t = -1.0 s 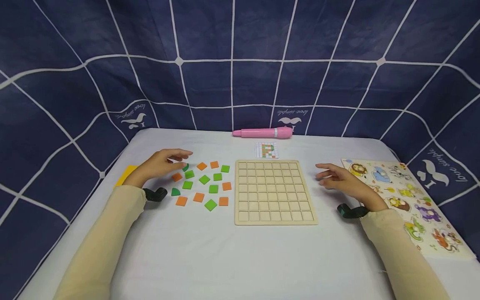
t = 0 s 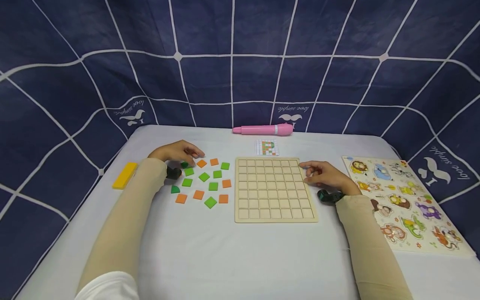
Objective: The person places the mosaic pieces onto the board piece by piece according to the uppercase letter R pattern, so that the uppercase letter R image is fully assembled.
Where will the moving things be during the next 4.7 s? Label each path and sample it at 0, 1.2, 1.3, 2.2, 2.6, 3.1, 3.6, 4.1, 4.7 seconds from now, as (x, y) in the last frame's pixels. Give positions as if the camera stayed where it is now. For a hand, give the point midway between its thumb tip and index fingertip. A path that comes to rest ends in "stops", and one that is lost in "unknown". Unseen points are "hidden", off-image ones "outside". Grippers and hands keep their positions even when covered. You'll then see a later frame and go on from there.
orange square mosaic tile: (202, 163) (202, 160) (203, 159) (227, 152) (242, 155) (253, 161) (258, 166) stops
left hand: (194, 161) (196, 162) (196, 160) (221, 152) (237, 156) (250, 162) (255, 168) stops

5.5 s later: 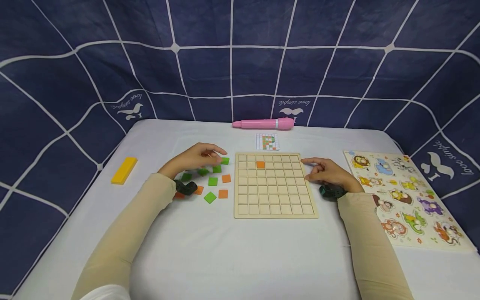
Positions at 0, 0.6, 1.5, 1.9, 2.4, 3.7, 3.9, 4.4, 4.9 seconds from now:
light green square mosaic tile: (188, 166) (188, 166) (188, 166) (188, 166) (191, 166) (201, 154) (208, 153) (231, 152) (252, 154)
left hand: (219, 158) (186, 152) (182, 163) (182, 165) (184, 167) (193, 154) (202, 154) (225, 153) (248, 155)

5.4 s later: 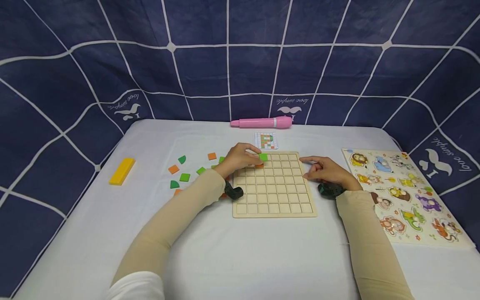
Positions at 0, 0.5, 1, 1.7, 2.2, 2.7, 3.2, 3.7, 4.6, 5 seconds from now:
left hand: (260, 158) (265, 162) (266, 164) (265, 165) (255, 158) (227, 149) (211, 148) (206, 152) stops

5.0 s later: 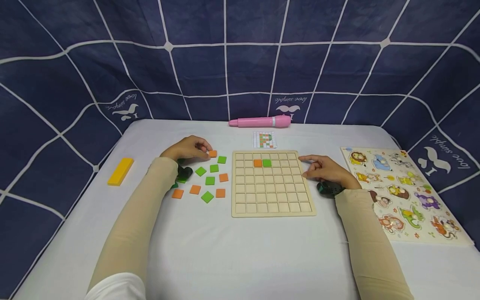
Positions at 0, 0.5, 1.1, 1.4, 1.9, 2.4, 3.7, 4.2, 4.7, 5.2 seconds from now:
orange square mosaic tile: (212, 153) (222, 149) (243, 147) (253, 147) (265, 155) (272, 160) (276, 163) stops
left hand: (206, 155) (216, 149) (238, 147) (248, 148) (262, 156) (270, 160) (273, 165) (272, 162) (256, 157) (224, 149)

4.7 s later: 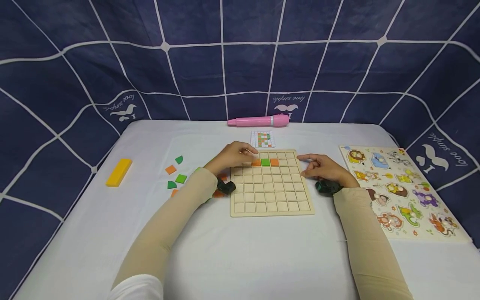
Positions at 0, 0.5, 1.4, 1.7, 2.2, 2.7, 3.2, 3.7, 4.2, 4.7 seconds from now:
dark green quarter-circle mosaic tile: (179, 159) (179, 159) (179, 159) (180, 159) (182, 159) (183, 159) (184, 160) (186, 159) (197, 150) (224, 148)
left hand: (255, 157) (222, 149) (173, 147) (173, 154) (176, 159) (178, 159) (177, 160) (179, 160) (190, 151) (218, 149)

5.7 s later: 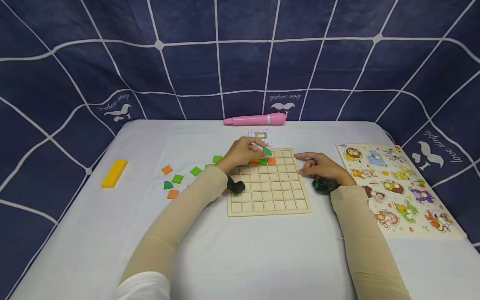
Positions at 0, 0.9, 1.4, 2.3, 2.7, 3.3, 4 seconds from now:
dark green quarter-circle mosaic tile: (267, 152) (280, 159) stops
left hand: (264, 152) (277, 160) (277, 161) (277, 159) (267, 158) (219, 164) (169, 169)

